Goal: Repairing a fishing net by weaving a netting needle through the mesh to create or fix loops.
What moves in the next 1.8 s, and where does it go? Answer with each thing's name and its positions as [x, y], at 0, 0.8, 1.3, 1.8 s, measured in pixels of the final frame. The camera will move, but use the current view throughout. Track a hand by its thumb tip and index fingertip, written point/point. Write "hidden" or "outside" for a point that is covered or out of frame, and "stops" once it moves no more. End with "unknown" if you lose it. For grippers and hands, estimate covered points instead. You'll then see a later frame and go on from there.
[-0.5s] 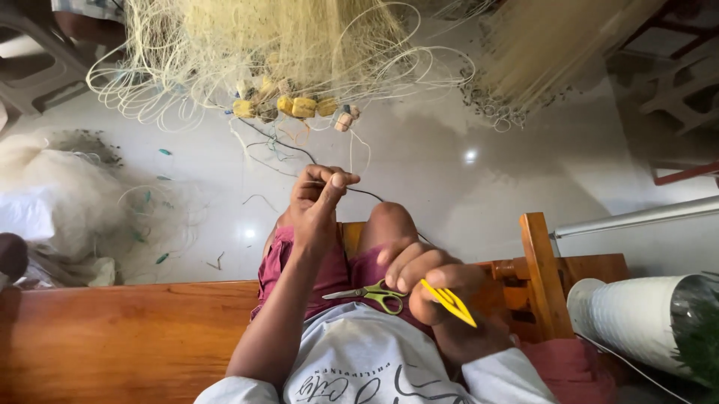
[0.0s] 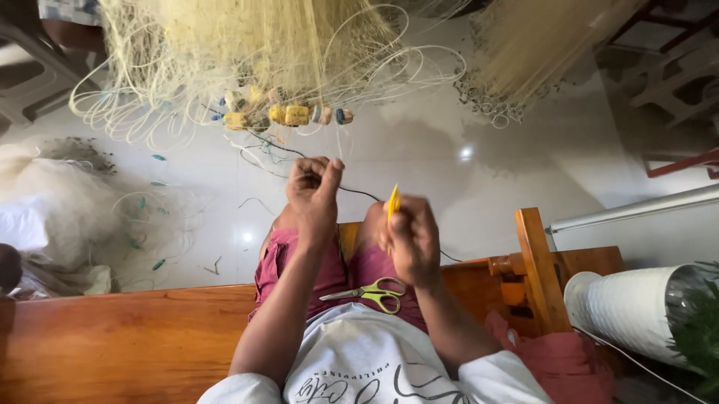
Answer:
yellow netting needle: [393, 209] [331, 100] [291, 60] [285, 76]
pale yellow fishing net with floats: [261, 62] [226, 57] [208, 35] [217, 29]
left hand: [339, 161]/[326, 175] [306, 150]/[315, 157] [301, 122]/[310, 126] [279, 114]/[290, 124]
right hand: [399, 221]/[387, 216] [347, 120]/[344, 97] [309, 63]/[300, 72] [286, 89]/[276, 66]

